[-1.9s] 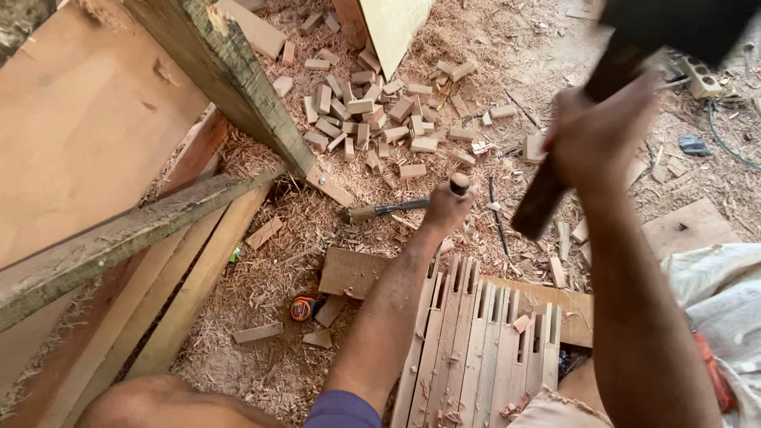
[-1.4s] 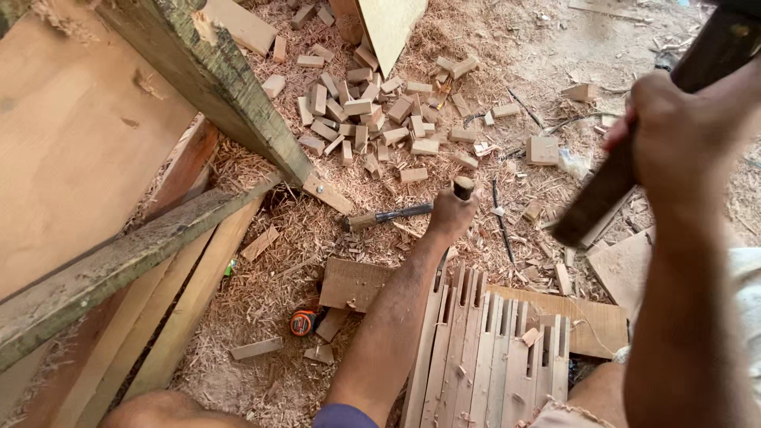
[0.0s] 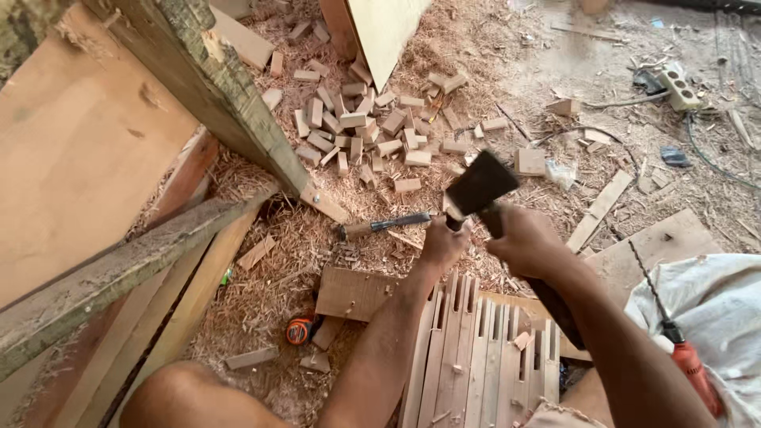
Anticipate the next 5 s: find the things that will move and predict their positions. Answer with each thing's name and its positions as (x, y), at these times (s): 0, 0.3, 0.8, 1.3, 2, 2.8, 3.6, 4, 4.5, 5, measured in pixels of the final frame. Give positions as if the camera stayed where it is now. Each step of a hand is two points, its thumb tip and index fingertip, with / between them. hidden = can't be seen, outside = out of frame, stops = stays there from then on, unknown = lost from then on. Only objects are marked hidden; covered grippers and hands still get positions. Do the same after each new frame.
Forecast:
hatchet with dark wooden handle: (497, 224) (659, 90) (593, 160) (505, 359) (491, 410) (526, 364) (705, 195) (532, 233) (495, 248) (477, 242)
chisel with round wooden handle: (445, 245) (447, 239) (445, 243) (436, 235) (420, 259) (436, 269) (441, 249) stops
left hand: (466, 225)/(466, 227) (467, 223)/(468, 226) (465, 227)/(465, 234) (453, 207)/(454, 219) (436, 230)/(437, 237) (457, 242)/(452, 256) (465, 222)/(461, 236) (465, 232)/(465, 240) (465, 232)/(457, 240) (465, 235)/(465, 242)
right hand: (497, 244)/(500, 228) (567, 119)/(579, 109) (540, 181)/(556, 170) (489, 379)/(497, 386) outside (505, 380)/(518, 375) (610, 212)/(618, 209) (508, 260)/(523, 254) (487, 275)/(492, 260) (473, 262)/(475, 243)

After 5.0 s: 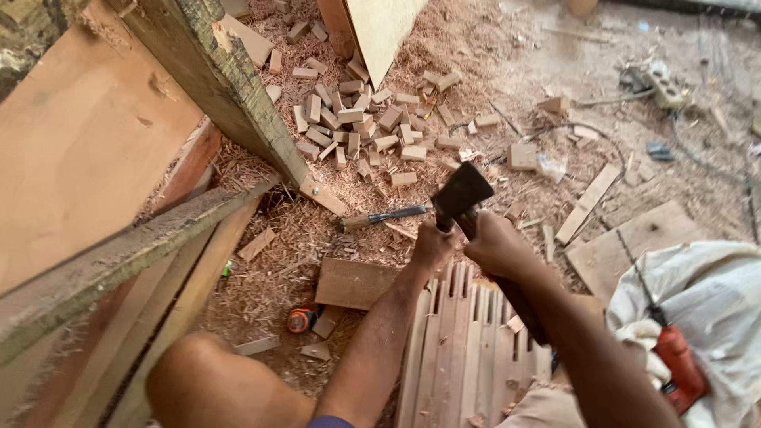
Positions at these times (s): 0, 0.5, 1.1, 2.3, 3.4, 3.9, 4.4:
hatchet with dark wooden handle: (472, 228) (520, 189) (495, 412) (491, 388) (579, 297) (468, 336) (485, 393)
chisel with round wooden handle: (438, 243) (439, 243) (438, 235) (409, 256) (432, 276) (433, 243) (424, 260)
left hand: (460, 225)/(460, 233) (457, 228)/(456, 233) (449, 201)/(453, 212) (425, 230)/(421, 247) (460, 266)/(439, 278) (456, 229)/(455, 236) (448, 255)/(438, 274)
right hand: (468, 247)/(470, 230) (493, 192)/(498, 210) (476, 413)/(482, 414) (477, 408)/(486, 407) (525, 284)/(544, 287) (460, 354)/(466, 345) (469, 407)/(476, 409)

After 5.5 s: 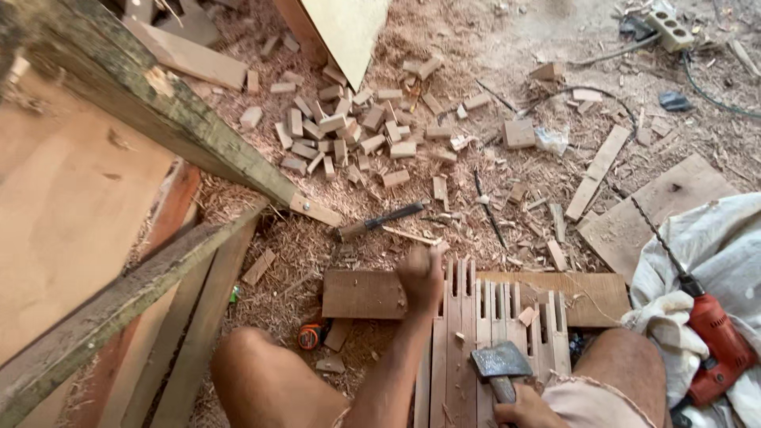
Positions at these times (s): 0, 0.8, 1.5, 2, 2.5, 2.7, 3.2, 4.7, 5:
hatchet with dark wooden handle: (503, 389) (509, 389) (511, 390) (551, 335) (577, 288) (453, 276) (453, 259) (655, 230) (495, 250)
chisel with round wooden handle: (423, 273) (411, 256) (417, 256) (425, 251) (434, 263) (421, 270) (426, 256) (451, 248) (449, 250)
left hand: (428, 251)/(430, 269) (426, 224)/(427, 243) (436, 227)/(438, 242) (443, 228)/(440, 242) (454, 237)/(453, 250) (448, 244)/(449, 244) (451, 227)/(452, 231) (470, 234)/(464, 245) (466, 238)/(465, 246)
right hand: (493, 411)/(498, 404) (498, 417)/(503, 406) (501, 418)/(509, 411) (530, 351)/(549, 347) (522, 270)/(528, 299) (453, 287)/(457, 265) (452, 270)/(458, 254) (572, 270)/(595, 272) (472, 267)/(484, 249)

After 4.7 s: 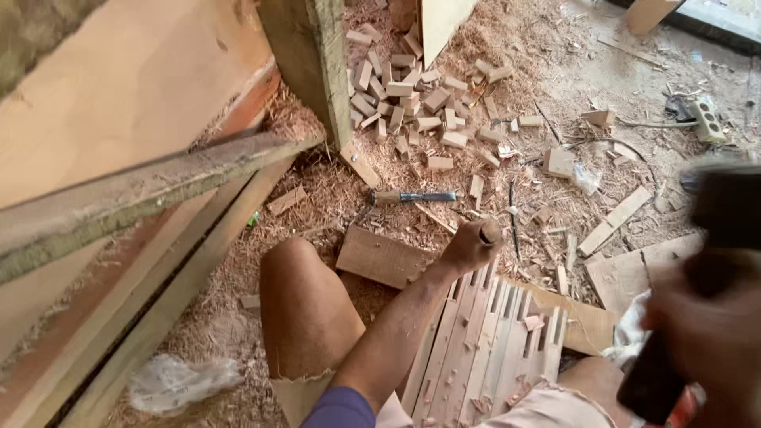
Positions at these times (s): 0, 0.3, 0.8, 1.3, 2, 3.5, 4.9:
hatchet with dark wooden handle: (708, 273) (543, 255) (683, 279) (630, 300) (560, 331) (495, 404) (579, 186)
chisel with round wooden handle: (478, 246) (477, 247) (475, 249) (475, 213) (468, 238) (468, 224) (464, 226)
left hand: (500, 239)/(491, 248) (498, 241)/(493, 248) (499, 232)/(489, 246) (493, 197)/(492, 210) (494, 210)/(491, 218) (486, 204)/(482, 214) (487, 209)/(485, 219)
right hand: (616, 289)/(634, 297) (516, 264)/(531, 251) (705, 256)/(695, 254) (591, 299)/(604, 295) (540, 343)/(552, 356) (481, 415)/(484, 403) (545, 200)/(558, 181)

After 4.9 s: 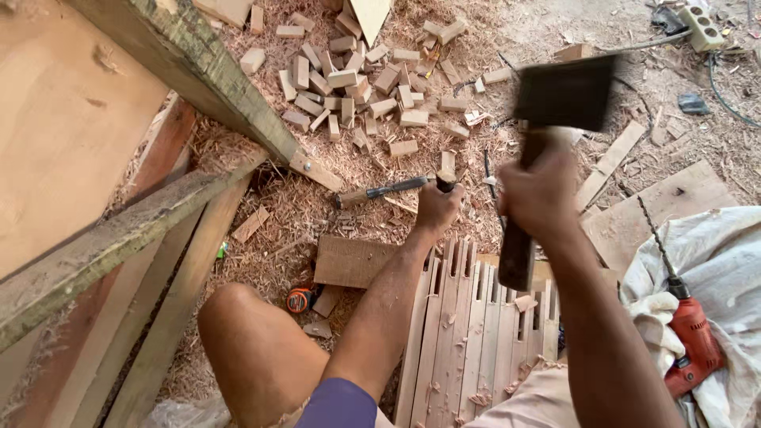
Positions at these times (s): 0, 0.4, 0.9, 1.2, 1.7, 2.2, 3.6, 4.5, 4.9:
hatchet with dark wooden handle: (535, 152) (514, 318) (500, 387) (497, 382) (496, 385) (497, 378) (648, 156) (593, 192) (513, 298)
chisel with round wooden handle: (439, 208) (442, 195) (434, 203) (433, 199) (425, 186) (403, 227) (447, 217) (447, 219) (441, 198)
left hand: (459, 186)/(459, 196) (453, 171)/(454, 183) (452, 179)/(455, 189) (447, 175)/(449, 188) (438, 166)/(438, 171) (416, 200)/(414, 209) (472, 194)/(467, 205) (468, 201)/(465, 211) (457, 185)/(460, 198)
right hand: (500, 176)/(512, 151) (498, 335)/(504, 339) (480, 398)/(482, 382) (483, 401)/(487, 397) (479, 403)/(487, 400) (479, 396)/(487, 389) (573, 128)/(605, 121) (552, 202)/(571, 180) (497, 318)/(505, 333)

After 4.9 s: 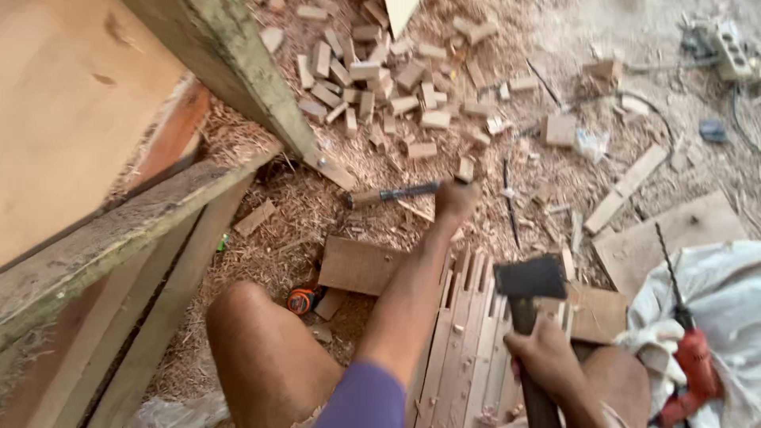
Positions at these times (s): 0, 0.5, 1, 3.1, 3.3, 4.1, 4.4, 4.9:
hatchet with dark wooden handle: (524, 317) (506, 397) (504, 401) hidden hidden (541, 357) (703, 187) (565, 270)
chisel with round wooden handle: (455, 206) (453, 207) (452, 215) (441, 196) (438, 191) (472, 222) (478, 204) (485, 195)
left hand: (473, 194)/(475, 208) (472, 195)/(473, 205) (465, 192)/(466, 199) (464, 159)/(457, 161) (454, 161)/(449, 173) (495, 197)/(493, 213) (505, 172)/(506, 184) (506, 175)/(507, 188)
right hand: (507, 337)/(514, 353) (481, 413)/(485, 385) (483, 416)/(480, 395) unknown

